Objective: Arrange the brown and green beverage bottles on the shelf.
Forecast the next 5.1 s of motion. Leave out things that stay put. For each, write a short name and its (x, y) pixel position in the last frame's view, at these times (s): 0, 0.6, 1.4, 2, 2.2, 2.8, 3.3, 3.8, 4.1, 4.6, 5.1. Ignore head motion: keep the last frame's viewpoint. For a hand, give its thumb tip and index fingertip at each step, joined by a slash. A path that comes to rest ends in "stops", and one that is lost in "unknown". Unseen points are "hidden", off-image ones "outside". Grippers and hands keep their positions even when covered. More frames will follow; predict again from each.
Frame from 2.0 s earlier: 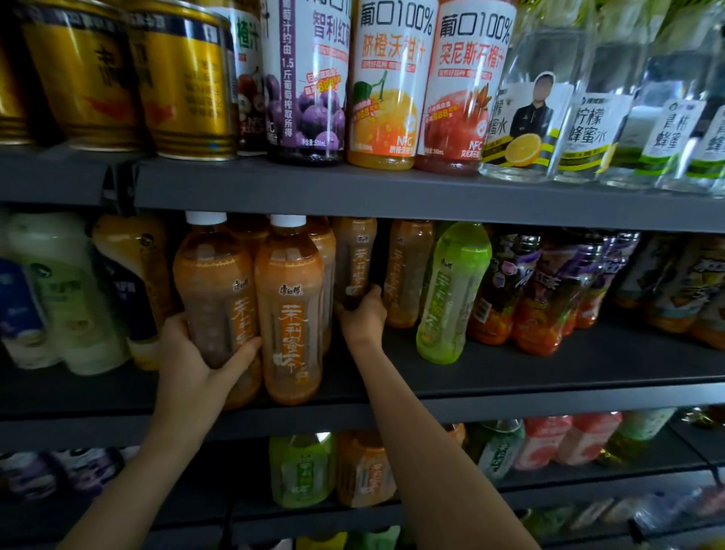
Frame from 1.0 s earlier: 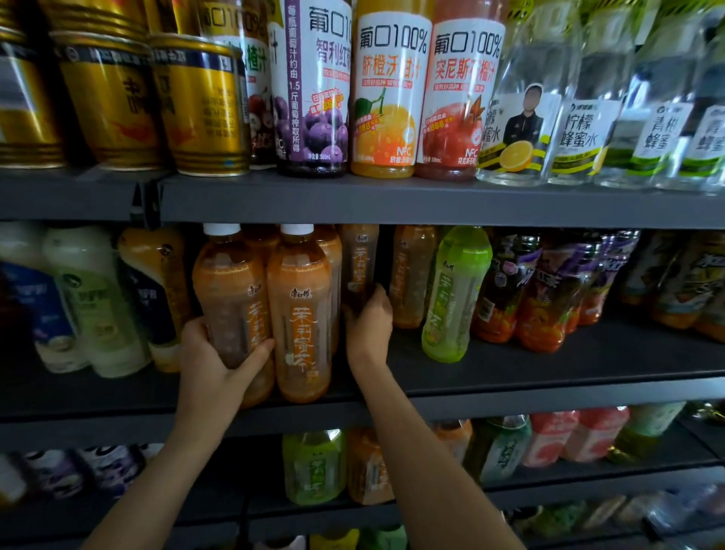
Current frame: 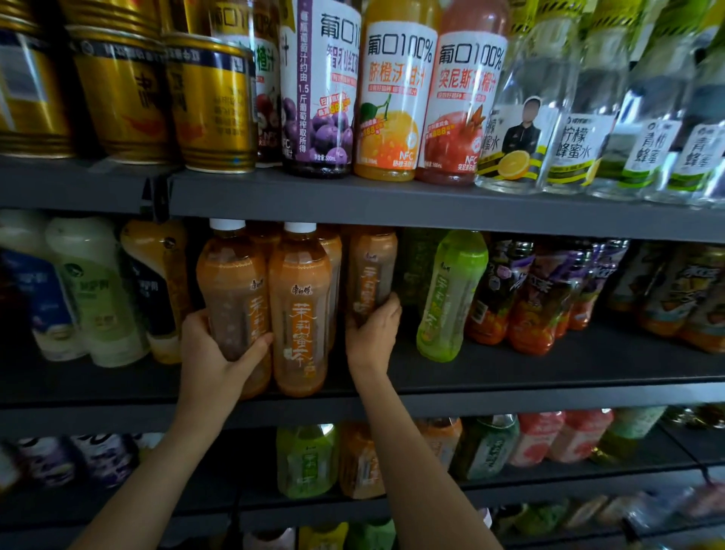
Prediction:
brown tea bottle: (236, 306) (235, 308) (236, 307) (238, 308) (239, 307) (240, 307) (239, 307) (331, 306) (373, 299) (368, 287) (362, 288)
brown tea bottle: (300, 311) (300, 311) (353, 306) (363, 280) (364, 277) (360, 271) (364, 266) stops
brown tea bottle: (372, 273) (358, 267) hidden hidden hidden hidden hidden hidden hidden hidden hidden
brown tea bottle: (333, 278) (333, 278) (333, 278) (333, 278) (333, 278) (333, 278) (306, 287) (308, 273) (308, 273) (317, 283) (313, 284)
left hand: (273, 336)/(229, 305) (272, 335)/(228, 307) (269, 336)/(223, 304) (271, 337)/(224, 306) (271, 335)/(223, 307) (273, 336)/(223, 306) (272, 336)/(223, 304) (357, 334)/(311, 302) (374, 324)/(327, 295) (335, 315)/(285, 307) (327, 323)/(289, 320)
right hand: (353, 318)/(393, 290) (343, 306)/(366, 283) (322, 349)/(360, 327) (338, 313)/(373, 292) (339, 306)/(371, 287) (345, 296)/(367, 279) (299, 316)/(326, 291) (340, 375)/(348, 326) (356, 341)/(376, 314) (343, 331)/(382, 301) (347, 336)/(376, 306)

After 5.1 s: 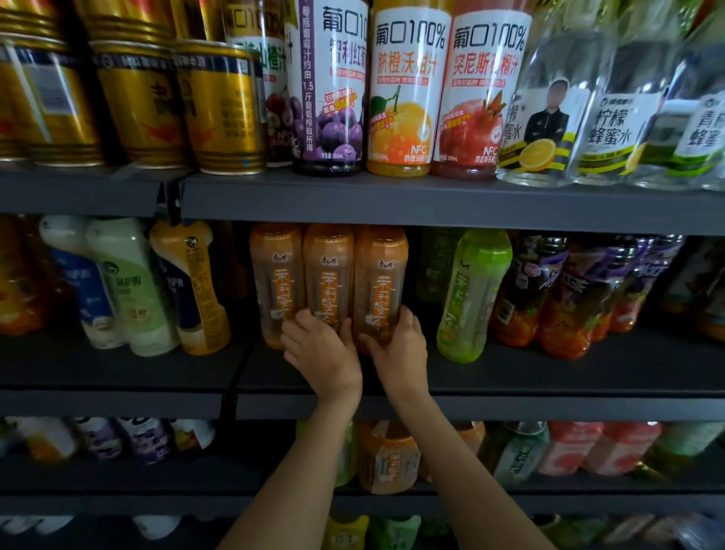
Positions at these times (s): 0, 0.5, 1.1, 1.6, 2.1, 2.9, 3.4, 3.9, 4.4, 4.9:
green tea bottle: (472, 295) (472, 295) (472, 295) (473, 292) (438, 279) (414, 291) (418, 290) stops
left hand: (344, 320)/(306, 316) (315, 320)/(277, 316) (291, 317)/(249, 292) (380, 351)/(367, 308) (450, 341)/(425, 299) (438, 341)/(398, 304) stops
right hand: (363, 333)/(394, 304) (356, 330)/(393, 302) (354, 319)/(390, 292) (457, 325)/(505, 303) (424, 312)/(451, 298) (442, 303)/(475, 278) (430, 304)/(451, 280) (424, 303)/(451, 276) (435, 310)/(461, 285) (434, 310)/(444, 280)

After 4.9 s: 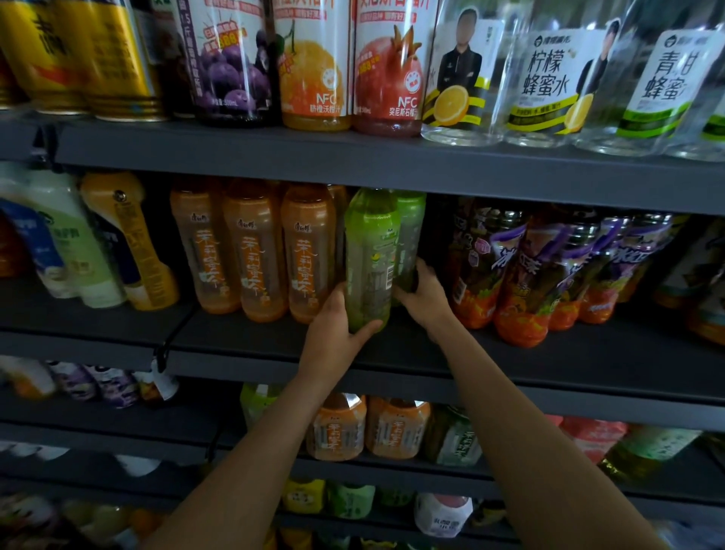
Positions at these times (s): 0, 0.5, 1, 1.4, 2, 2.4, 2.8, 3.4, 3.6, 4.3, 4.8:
green tea bottle: (372, 260) (371, 262) (398, 258) (403, 260) (399, 260) (395, 259) (375, 260) (367, 262) (367, 263) (378, 262) (399, 263)
left hand: (380, 317)/(348, 275) (379, 318)/(353, 273) (393, 315)/(380, 273) (388, 312)/(377, 282) (385, 323)/(373, 284) (376, 322)/(369, 286) (363, 310)/(353, 280) (363, 293)/(344, 275) (361, 295)/(346, 273) (368, 290)/(355, 268) (387, 290)/(375, 268)
right hand: (387, 285)/(405, 254) (385, 279)/(402, 255) (383, 322)/(404, 278) (387, 326)/(415, 279) (385, 317)/(410, 283) (383, 317)/(405, 277) (366, 316)/(385, 287) (391, 278)/(412, 254) (390, 276)/(403, 256) (399, 279)/(410, 261) (413, 305)/(417, 266)

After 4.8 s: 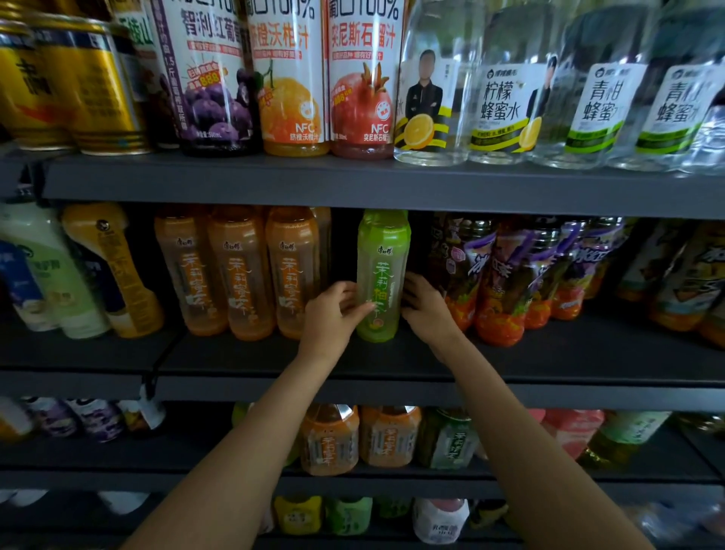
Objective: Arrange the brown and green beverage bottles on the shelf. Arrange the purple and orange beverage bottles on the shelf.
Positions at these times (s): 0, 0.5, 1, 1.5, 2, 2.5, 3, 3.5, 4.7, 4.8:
purple and orange iced tea bottle: (463, 272) (463, 272) (463, 272) (463, 272) (463, 272) (463, 272) (453, 269) (439, 276) (414, 287) (412, 288)
purple and orange iced tea bottle: (514, 285) (514, 285) (514, 285) (514, 285) (514, 285) (516, 280) (515, 282) (537, 280) (604, 284) (604, 284)
purple and orange iced tea bottle: hidden hidden hidden hidden hidden hidden hidden (466, 254) (451, 243) (449, 243)
left hand: (372, 301)/(359, 281) (306, 322)/(274, 304) (321, 313)/(287, 300) (315, 317)/(278, 302) (307, 326)/(279, 307) (458, 318)/(436, 281) (468, 308)/(432, 285) (454, 318)/(418, 292) (429, 336)/(392, 300) (428, 338)/(390, 297)
right hand: (397, 314)/(399, 276) (364, 331)/(389, 300) (367, 329)/(391, 297) (368, 327)/(392, 300) (374, 328)/(395, 308) (494, 309)/(536, 287) (502, 321)/(530, 298) (517, 314)/(553, 300) (450, 277)/(466, 253) (446, 273)/(459, 261)

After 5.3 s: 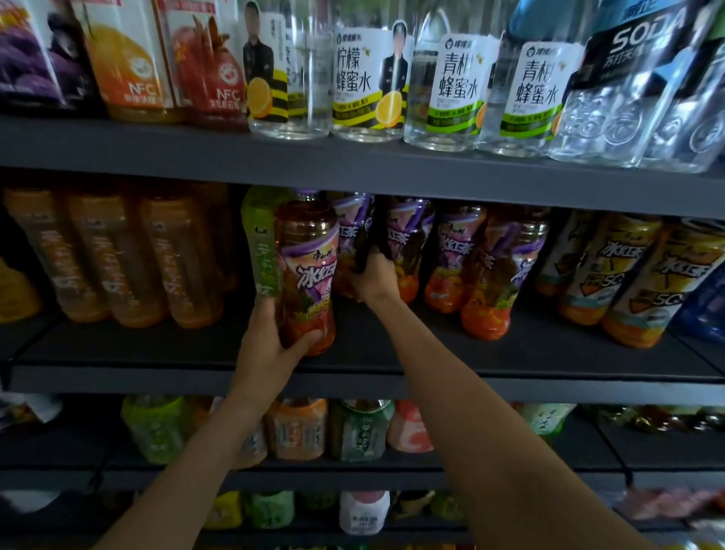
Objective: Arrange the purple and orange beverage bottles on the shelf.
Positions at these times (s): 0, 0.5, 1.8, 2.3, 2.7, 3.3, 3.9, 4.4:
purple and orange iced tea bottle: (307, 273) (343, 264) (344, 258) (344, 260) (331, 265) (334, 264) (345, 260) (351, 263)
purple and orange iced tea bottle: (406, 247) (404, 246) (405, 243) (406, 241) (406, 249) (406, 249) (404, 246) (458, 256)
purple and orange iced tea bottle: (351, 238) hidden hidden hidden (361, 232) (371, 241) (379, 234) (379, 234)
left hand: (322, 327)/(290, 285) (354, 309)/(328, 279) (351, 301)/(324, 271) (351, 301)/(323, 272) (342, 307)/(316, 275) (346, 306)/(321, 271) (353, 304)/(326, 271) (360, 307)/(338, 272)
right hand: (341, 272)/(361, 257) (382, 285)/(420, 265) (390, 292)/(423, 264) (384, 270)/(390, 254) (353, 260)/(357, 251) (362, 266)/(372, 251) (409, 287)/(420, 262) (456, 283)/(488, 257)

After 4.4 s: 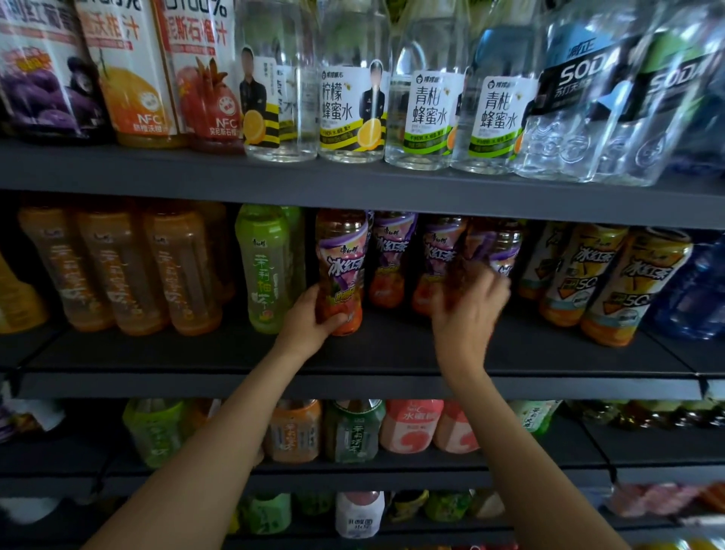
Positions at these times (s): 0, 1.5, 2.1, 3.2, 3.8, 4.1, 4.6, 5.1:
purple and orange iced tea bottle: (491, 272) (393, 275) (397, 275) (388, 269) stops
purple and orange iced tea bottle: (439, 261) (439, 261) (439, 261) (439, 261) (487, 259) (484, 261) (463, 278) (452, 276)
purple and orange iced tea bottle: (391, 259) (391, 259) (391, 259) (449, 260) (463, 259) (463, 259) (463, 259) hidden
left hand: (350, 312)/(329, 280) (343, 314)/(327, 281) (358, 317)/(332, 282) (410, 308)/(370, 285) (404, 310)/(373, 292) stops
right hand: (438, 288)/(467, 264) (371, 306)/(399, 283) (381, 306)/(404, 284) (427, 281)/(443, 273) (469, 272)/(500, 261) (463, 274)/(489, 266) (441, 309)/(462, 286) (426, 306)/(447, 287)

